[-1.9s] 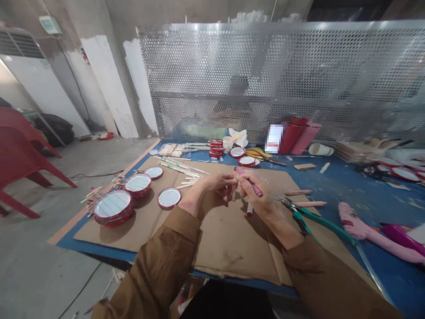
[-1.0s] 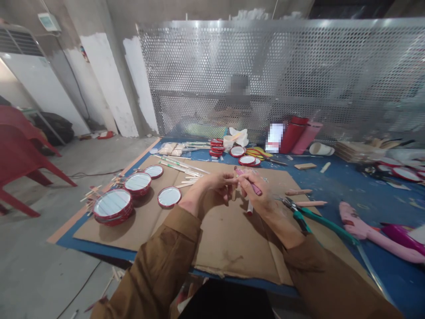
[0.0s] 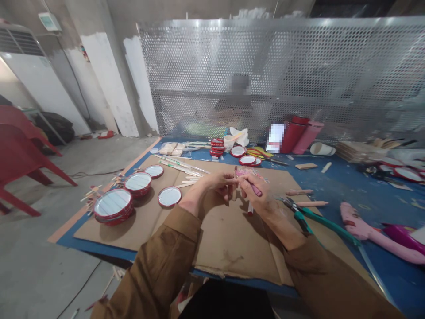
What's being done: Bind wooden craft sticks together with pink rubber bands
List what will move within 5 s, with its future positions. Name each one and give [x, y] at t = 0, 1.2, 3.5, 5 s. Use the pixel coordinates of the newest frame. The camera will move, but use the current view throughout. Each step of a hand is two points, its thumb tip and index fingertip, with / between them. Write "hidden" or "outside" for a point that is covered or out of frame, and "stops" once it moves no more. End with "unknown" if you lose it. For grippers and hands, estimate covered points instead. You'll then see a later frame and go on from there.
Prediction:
left hand: [247, 181]/[241, 188] [247, 182]/[242, 189] [245, 185]/[240, 186] [240, 194]/[237, 194]
right hand: [240, 178]/[242, 190] [240, 177]/[238, 183] [241, 176]/[237, 180] [244, 176]/[245, 188]

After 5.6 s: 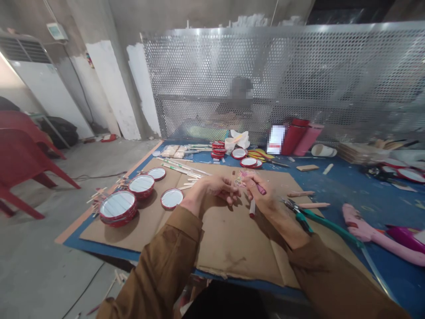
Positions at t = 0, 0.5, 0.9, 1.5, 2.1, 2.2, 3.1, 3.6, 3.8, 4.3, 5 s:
left hand: [241, 194]/[237, 195] [246, 193]/[240, 196] [246, 189]/[241, 194] [248, 188]/[243, 193] [251, 189]/[245, 196] stops
right hand: [244, 177]/[244, 186] [243, 180]/[240, 184] [247, 177]/[243, 182] [251, 174]/[247, 177] [246, 179]/[240, 180] stops

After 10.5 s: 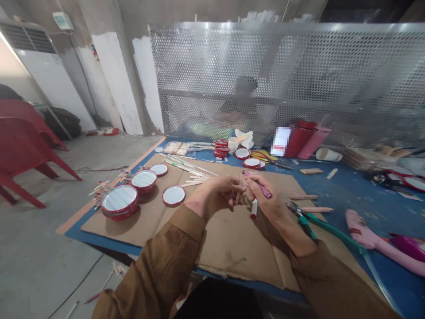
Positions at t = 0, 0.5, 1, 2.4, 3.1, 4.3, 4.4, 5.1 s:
right hand: [248, 180]/[242, 181] [247, 180]/[242, 181] [248, 180]/[243, 181] [248, 180]/[243, 181] [248, 180]/[243, 181] [250, 177]/[250, 179] stops

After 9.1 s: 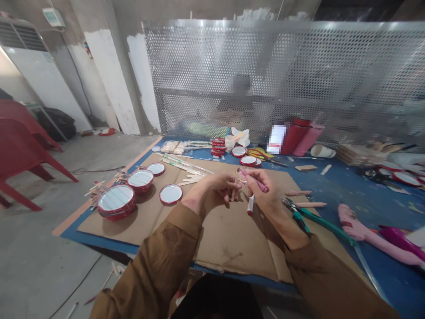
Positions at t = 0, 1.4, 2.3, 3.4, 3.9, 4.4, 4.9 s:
pink craft knife: [260, 185] [274, 185] stops
white marker with red end: [250, 204] [250, 204] [267, 189] [253, 208] stops
slim gray pen: hidden hidden hidden [266, 200] [258, 179] [254, 184] [253, 183]
left hand: [250, 191]/[240, 194] [246, 187]/[236, 190] stops
right hand: [245, 176]/[244, 177] [255, 196]/[250, 199] [252, 183]/[252, 185] [271, 207]/[264, 205] [245, 169]/[244, 173] [243, 174]/[240, 175] [240, 174]/[238, 176]

